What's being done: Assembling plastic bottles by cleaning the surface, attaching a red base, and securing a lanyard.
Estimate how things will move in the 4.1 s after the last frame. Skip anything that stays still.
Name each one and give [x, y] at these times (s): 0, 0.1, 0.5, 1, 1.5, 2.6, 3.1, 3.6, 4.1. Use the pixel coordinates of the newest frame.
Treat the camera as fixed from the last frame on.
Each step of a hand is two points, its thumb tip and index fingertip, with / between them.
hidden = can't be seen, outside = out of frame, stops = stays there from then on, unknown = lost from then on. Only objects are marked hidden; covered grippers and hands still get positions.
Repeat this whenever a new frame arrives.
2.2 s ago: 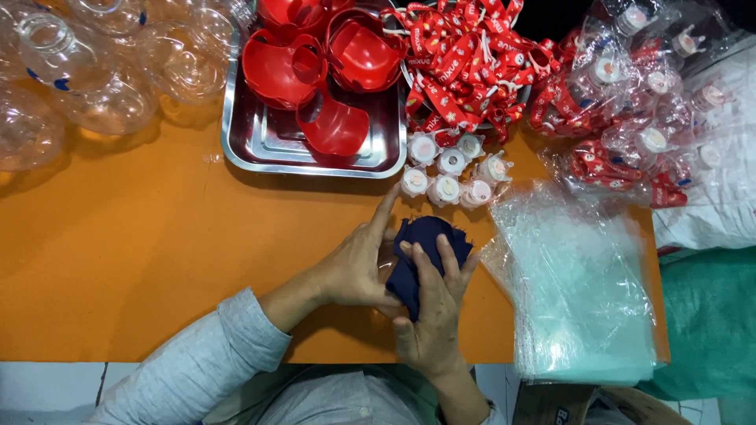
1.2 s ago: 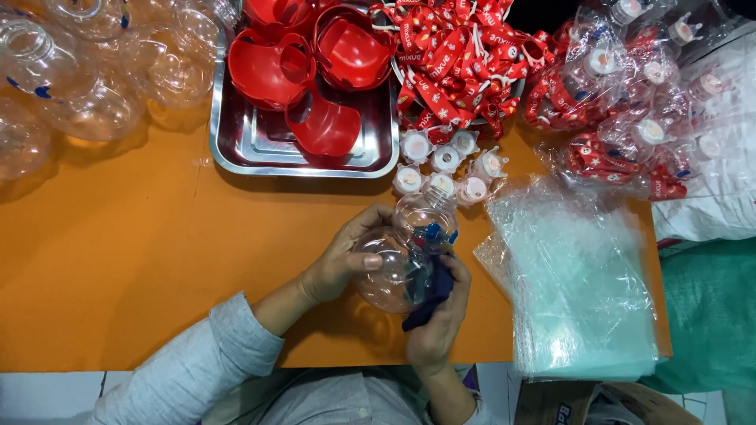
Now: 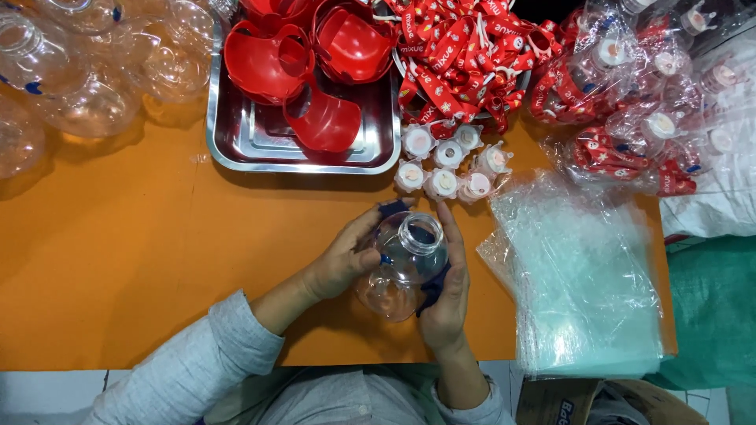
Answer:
clear snowman-shaped plastic bottle: [402, 266] [401, 262] [386, 219] [371, 216] [392, 232] [394, 261] [394, 268] [394, 274] [396, 262]
navy blue cloth: [430, 279] [432, 276] [393, 262] [401, 265] [424, 268] [409, 233] [386, 253] [426, 228] [426, 236]
left hand: [384, 262]/[413, 207] [387, 250]/[418, 209] [357, 208]/[390, 190] [339, 202]/[397, 204] [415, 272]/[380, 188] [409, 311]/[399, 242] [401, 303]/[388, 263] [404, 313]/[397, 253] [413, 306]/[399, 239]
right hand: [461, 265]/[443, 205] [466, 262]/[445, 203] [381, 275]/[421, 230] [374, 288]/[414, 249] [438, 241]/[408, 229] [430, 241]/[413, 189] [358, 258]/[354, 239] [405, 257]/[403, 236] [401, 293]/[415, 241]

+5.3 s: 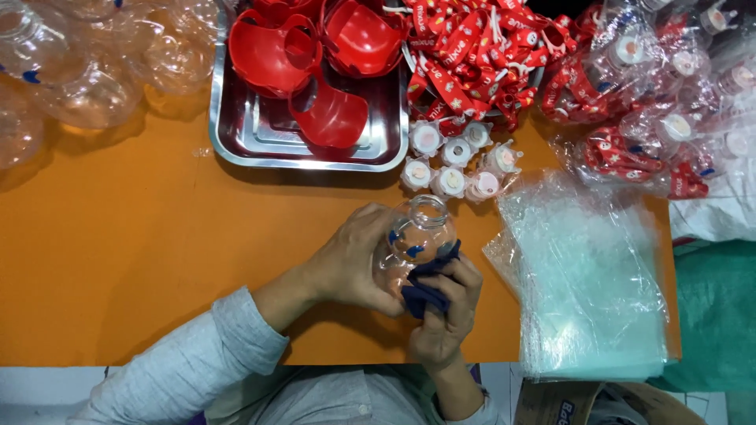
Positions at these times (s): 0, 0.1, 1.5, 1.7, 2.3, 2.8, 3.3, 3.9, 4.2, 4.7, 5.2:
clear snowman-shaped plastic bottle: [413, 250] [414, 256] [378, 220] [368, 224] [356, 226] [357, 226] [331, 206] [307, 189] [294, 184] [308, 212] [313, 232]
navy blue cloth: [429, 284] [439, 285] [450, 224] [454, 228] [467, 236] stops
red plastic base: [331, 117] [331, 117] [331, 117] [331, 117] [331, 117] [331, 117] [331, 115] [330, 127] [347, 135] [362, 177] [359, 191]
left hand: [403, 306]/[417, 221] [412, 318]/[427, 230] [390, 264]/[353, 184] [380, 263]/[340, 186] [366, 267]/[333, 192] [367, 267]/[330, 190] [356, 256]/[310, 174] [346, 236]/[284, 161] [336, 235]/[293, 166] [342, 266]/[292, 176] [352, 283]/[323, 189]
right hand: [435, 303]/[423, 280] [449, 301]/[438, 283] [459, 252]/[470, 205] [467, 256]/[481, 207] unknown

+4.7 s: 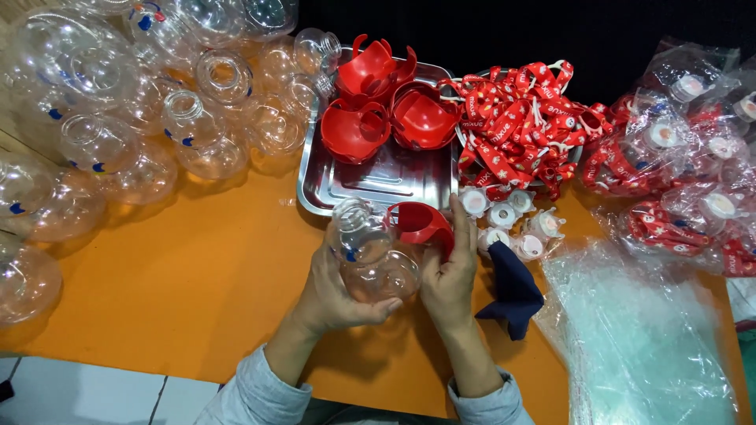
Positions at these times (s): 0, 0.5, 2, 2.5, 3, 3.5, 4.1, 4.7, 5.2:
clear snowman-shaped plastic bottle: [373, 253] [380, 267] [364, 277] [357, 272] [351, 267] [346, 269] [356, 271] [380, 254] [383, 250]
red plastic base: [421, 227] [416, 238] [403, 249] [399, 254] [390, 255] [387, 257] [381, 277] [382, 257] [384, 249]
left hand: [398, 302]/[364, 222] [408, 316]/[392, 233] [408, 310]/[394, 226] [400, 309]/[393, 231] [373, 298]/[375, 228] [371, 301]/[378, 226] [377, 319]/[370, 243] [400, 303]/[378, 226] [402, 300]/[374, 223]
right hand: [435, 240]/[454, 194] [432, 252]/[422, 213] [425, 262]/[409, 241] [422, 266]/[403, 246] [412, 269]/[394, 247] [411, 276]/[391, 250] [405, 280]/[383, 246] [377, 292]/[400, 221] [394, 282]/[411, 224]

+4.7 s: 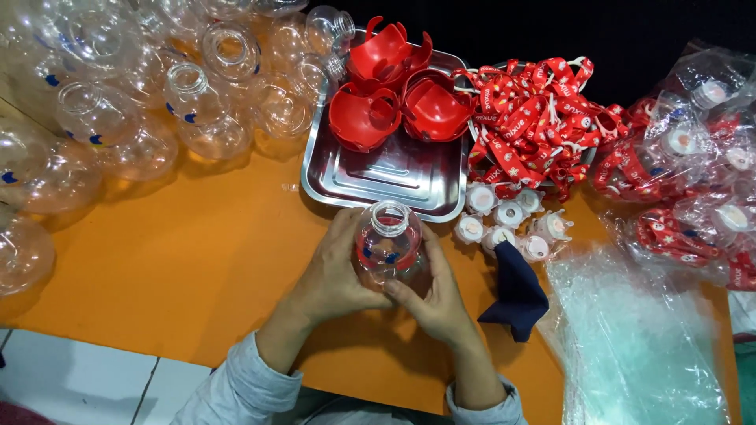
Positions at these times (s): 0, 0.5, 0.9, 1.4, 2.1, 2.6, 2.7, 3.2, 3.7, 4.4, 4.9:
clear snowman-shaped plastic bottle: [389, 248] [391, 244] [401, 249] [409, 260] [410, 262] [412, 262] [411, 262] [412, 264] [415, 261] stops
red plastic base: [390, 250] [392, 242] [400, 246] [408, 257] [409, 259] [411, 260] [410, 261] [411, 260] [414, 257] [419, 248] [420, 246]
left hand: [406, 298]/[388, 219] [408, 296]/[383, 215] [407, 294]/[397, 216] [412, 300]/[408, 224] [401, 299]/[398, 226] [409, 310]/[405, 228] [405, 308]/[402, 228] [402, 303]/[401, 226] [401, 303]/[402, 222] [414, 297]/[405, 221] [383, 273]/[377, 188]
right hand: [383, 286]/[410, 215] [401, 277]/[421, 218] [372, 286]/[427, 223] [381, 297]/[427, 227] [379, 301]/[427, 230] [379, 299]/[431, 235] [378, 299]/[430, 236] [380, 299]/[436, 237] [384, 296]/[437, 236] [399, 293]/[460, 227] [488, 292]/[495, 252]

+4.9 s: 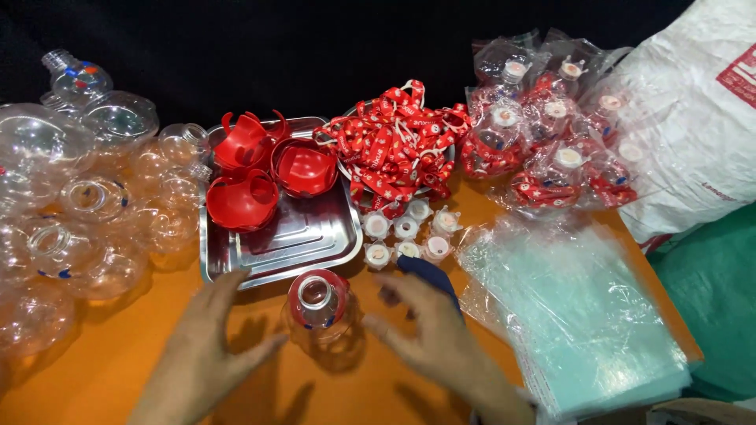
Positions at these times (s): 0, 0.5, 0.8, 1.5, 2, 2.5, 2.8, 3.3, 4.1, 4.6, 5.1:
red lanyard with white ring: hidden [403, 144] [398, 136] [396, 57] [431, 108] [481, 107] [499, 106] [588, 85] [548, 169] [410, 263] [392, 383]
left hand: [285, 339]/[253, 267] [343, 146]/[332, 119] [359, 160]/[352, 139] [382, 107]/[361, 68] [487, 27]/outside [422, 232]/[426, 113] [424, 217]/[434, 181] [362, 97]/[380, 68] [439, 34]/[447, 65] [419, 197]/[434, 209] [400, 336]/[440, 342]
right hand: [367, 318]/[370, 278] [407, 153]/[411, 144] [397, 135]/[403, 131] [433, 24]/[425, 27] outside outside outside [679, 17]/[665, 23] [629, 73]/[615, 83] [447, 252]/[444, 216] [451, 252]/[438, 256]

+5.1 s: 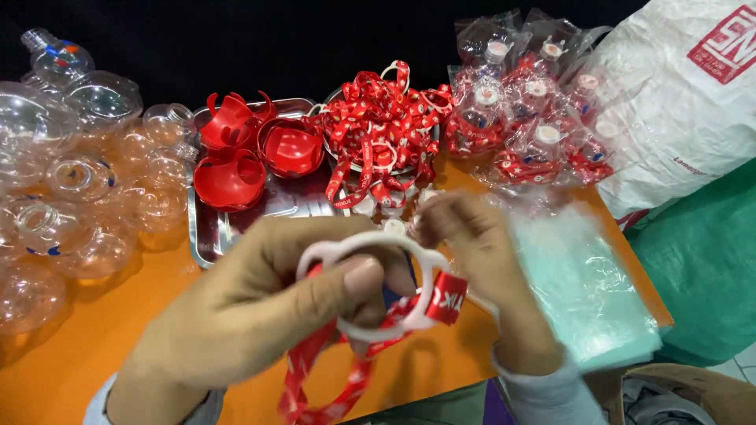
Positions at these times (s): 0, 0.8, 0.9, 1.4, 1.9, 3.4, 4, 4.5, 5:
red lanyard with white ring: [366, 313] [388, 318] [391, 314] [398, 298] [408, 296] [418, 291] [433, 291] [433, 279] [431, 277]
left hand: [371, 269]/[410, 282] [399, 337]/[422, 321] [396, 339]/[419, 303] [351, 287]/[368, 289] [363, 323]/[335, 303] [373, 326]/[398, 346] [415, 326]/[431, 285] [372, 297]/[372, 268] [404, 305]/[385, 299]
right hand: [430, 220]/[419, 226] [469, 313]/[427, 265] [434, 320]/[417, 291] [439, 278]/[448, 289] [460, 283]/[458, 281] [495, 249]/[490, 275] [491, 260]/[478, 269] [504, 251]/[497, 271] [496, 243]/[490, 256]

